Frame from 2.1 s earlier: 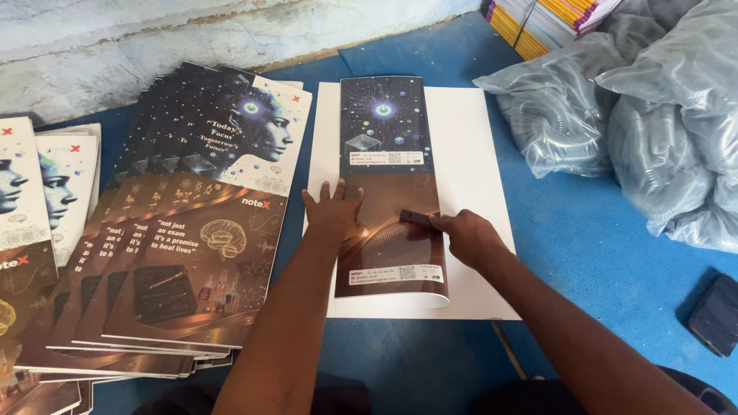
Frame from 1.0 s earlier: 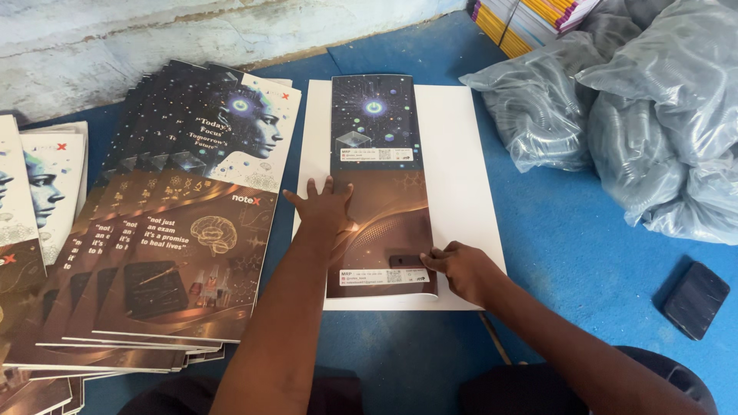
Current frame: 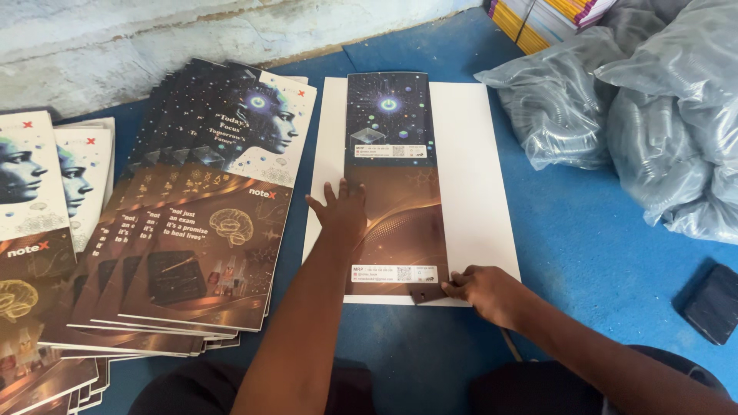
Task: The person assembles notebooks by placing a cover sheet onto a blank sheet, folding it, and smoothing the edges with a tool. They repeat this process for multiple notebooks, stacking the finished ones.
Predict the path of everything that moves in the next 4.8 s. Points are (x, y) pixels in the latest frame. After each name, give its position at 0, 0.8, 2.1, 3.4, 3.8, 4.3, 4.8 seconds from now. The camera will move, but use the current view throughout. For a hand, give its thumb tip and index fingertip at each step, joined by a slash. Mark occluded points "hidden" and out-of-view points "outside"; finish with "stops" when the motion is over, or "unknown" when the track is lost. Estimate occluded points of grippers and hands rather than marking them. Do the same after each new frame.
dark brown creasing bar: (431, 293) (489, 227) (547, 252) stops
printed notebook cover sheet: (394, 180) (394, 178) (391, 177) (380, 169) (368, 144) (306, 146) (241, 171)
printed notebook cover sheet with white inside: (468, 190) (468, 190) (468, 190) (468, 190) (468, 190) (468, 190) (411, 199)
left hand: (357, 209)/(361, 185) (360, 218)/(360, 191) (365, 210)/(353, 191) (427, 209)/(407, 173) (386, 188)/(375, 149) (281, 167)/(277, 139) (209, 193)/(206, 165)
right hand: (481, 296)/(442, 283) (503, 255)/(498, 235) (453, 249)/(470, 230) (438, 244)/(422, 229) (437, 250)/(437, 230) (448, 257)/(450, 235) (484, 252)/(514, 239)

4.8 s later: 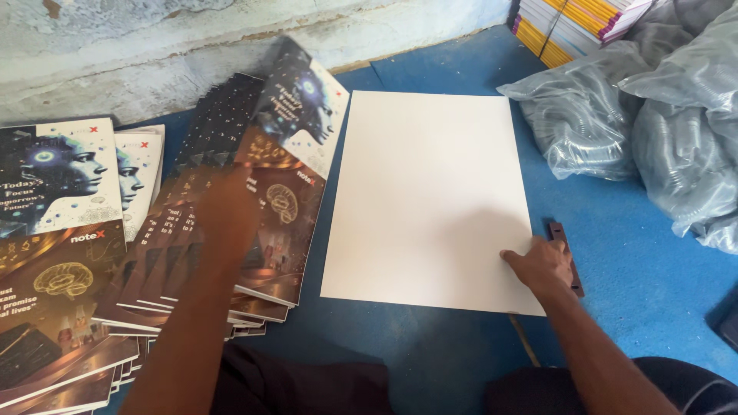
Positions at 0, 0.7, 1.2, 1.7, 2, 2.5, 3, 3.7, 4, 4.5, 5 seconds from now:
printed notebook cover sheet: (277, 173) (257, 189) (276, 184) stops
printed notebook cover sheet with white inside: (429, 196) (416, 185) (409, 180) (418, 180) (418, 182) (415, 181) (433, 175) (455, 160) (446, 161) (433, 161) (428, 157)
left hand: (248, 192)/(247, 167) (242, 226)/(215, 197) (320, 229)/(316, 229) (341, 242)/(323, 231) (335, 244)/(329, 238) (326, 248)/(319, 229) (342, 242)/(339, 222) (380, 234)/(371, 217) (383, 234)/(371, 215) (386, 233)/(380, 216) (384, 232)/(385, 230)
right hand: (503, 256)/(534, 245) (508, 238)/(518, 240) (517, 232)/(530, 225) (522, 227)/(531, 214) (513, 229)/(524, 207) (513, 226)/(527, 204) (543, 203)/(541, 192) (555, 192)/(555, 181) (531, 180)/(533, 173) (488, 203)/(483, 181) (446, 222)/(438, 196)

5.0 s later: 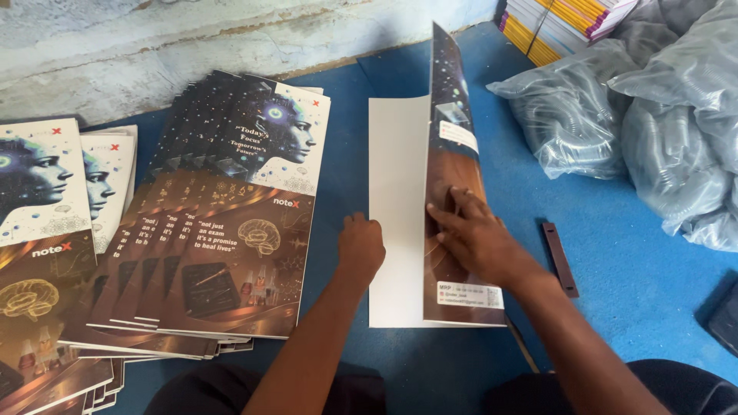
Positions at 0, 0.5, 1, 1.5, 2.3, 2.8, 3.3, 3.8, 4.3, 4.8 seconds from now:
printed notebook cover sheet with white inside: (444, 196) (434, 186) (428, 187) (421, 186) (418, 195) (417, 197) (416, 200) (416, 201) (416, 202) (414, 196)
left hand: (369, 241)/(370, 239) (391, 222)/(390, 213) (395, 204)/(391, 208) (383, 203)/(380, 206) (375, 216)/(357, 208) (374, 220)/(358, 209) (373, 220)/(361, 213) (377, 219)/(364, 209) (386, 225)/(388, 214) (396, 231)/(390, 214)
right hand: (438, 236)/(429, 206) (414, 244)/(401, 218) (407, 243)/(395, 218) (433, 184)/(450, 157) (418, 189)/(439, 156) (413, 191)/(436, 158) (411, 192)/(434, 161) (412, 194)/(433, 162) (412, 197)/(432, 167) (410, 199)/(430, 172)

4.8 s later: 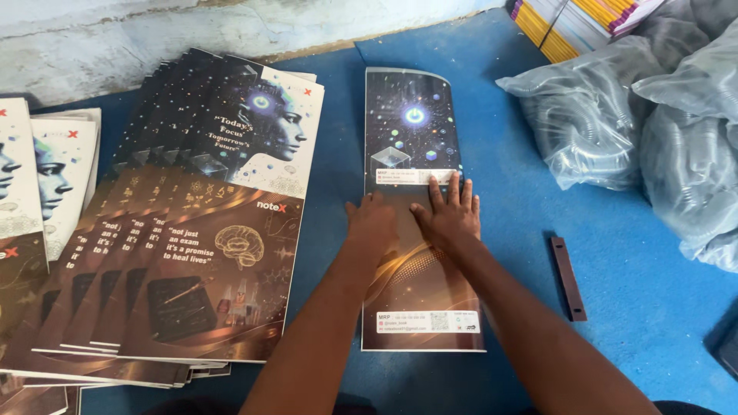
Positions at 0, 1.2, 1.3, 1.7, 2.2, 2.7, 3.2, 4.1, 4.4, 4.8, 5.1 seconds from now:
dark brown creasing bar: (567, 278) (567, 278) (569, 279) (577, 285) (573, 277) (467, 220) (442, 226) (439, 155) (437, 132) (435, 112) (434, 98)
left hand: (395, 240)/(389, 220) (404, 246)/(396, 201) (403, 246)/(398, 201) (398, 248)/(396, 203) (396, 247)/(393, 198) (390, 246)/(387, 201) (390, 227)/(399, 196) (393, 217)/(402, 197) (395, 221)/(403, 196) (398, 225)/(404, 197) (396, 232)/(403, 198)
right hand: (412, 206)/(434, 176) (468, 197)/(473, 180) (489, 206)/(491, 193) (556, 253)/(564, 239) (565, 277)/(570, 271) (478, 240)/(471, 213) (472, 250)/(442, 227) (467, 169)/(443, 161) (465, 154)/(443, 142) (457, 137)/(439, 123) (457, 133)/(439, 111)

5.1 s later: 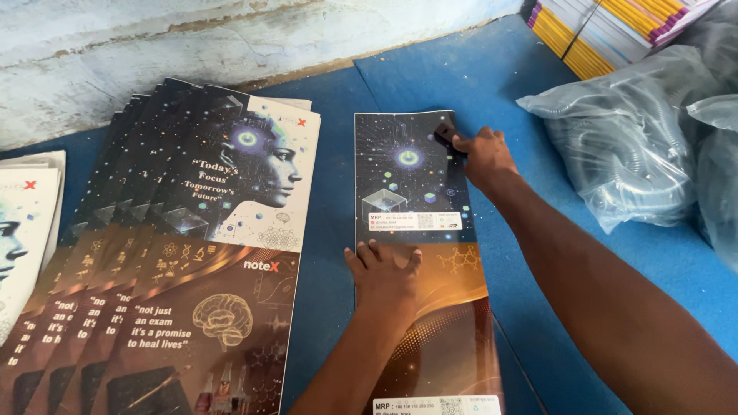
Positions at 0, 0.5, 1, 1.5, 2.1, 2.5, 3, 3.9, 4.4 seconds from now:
dark brown creasing bar: (449, 135) (448, 114) (446, 141) (455, 195) (462, 252) (469, 289) (479, 346) outside outside
left hand: (409, 294)/(416, 250) (406, 292)/(414, 248) (418, 294)/(415, 249) (407, 300)/(414, 242) (409, 301)/(396, 236) stops
right hand: (473, 166)/(451, 141) (464, 131)/(451, 119) (476, 162)/(451, 137) (489, 204)/(461, 183) (485, 252)/(462, 230) (487, 281)/(465, 255) (495, 319)/(470, 295) (502, 407)/(480, 384) outside

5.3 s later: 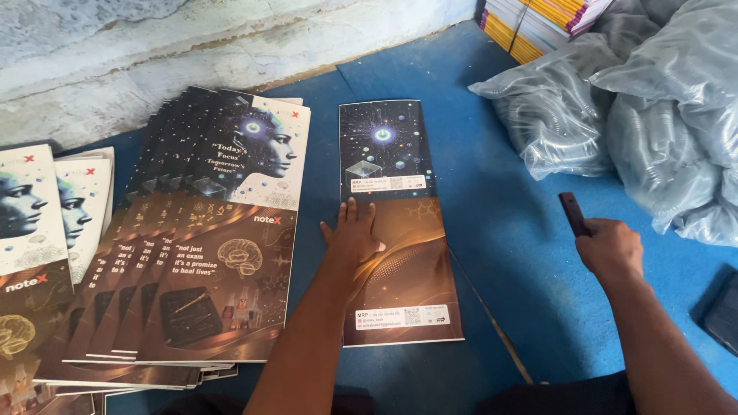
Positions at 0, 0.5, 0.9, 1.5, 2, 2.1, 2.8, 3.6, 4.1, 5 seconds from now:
dark brown creasing bar: (574, 217) (567, 229) (568, 247) stops
printed notebook cover sheet: (235, 213) (235, 213) (235, 213) (235, 213) (235, 213) (235, 213) (237, 209) (262, 210) (295, 196) (410, 175)
printed notebook cover sheet with white inside: (392, 209) (391, 210) (390, 209) (392, 213) (392, 213) (393, 212) (456, 198) stops
left hand: (383, 249)/(371, 203) (383, 249)/(369, 204) (378, 247)/(373, 213) (316, 240)/(319, 224) (263, 262)/(260, 241) (249, 264)/(237, 243) (206, 278)/(174, 267) (214, 265)/(200, 246) (270, 240)/(259, 202) (453, 239)/(430, 191)
right hand: (585, 241)/(579, 224) (560, 250)/(568, 247) (517, 236)/(512, 221) (421, 258)/(439, 258) (416, 275)/(453, 239) (418, 274)/(451, 239) (480, 221)/(490, 186) (495, 211)/(503, 174) (476, 208)/(487, 176) (471, 211)/(476, 181)

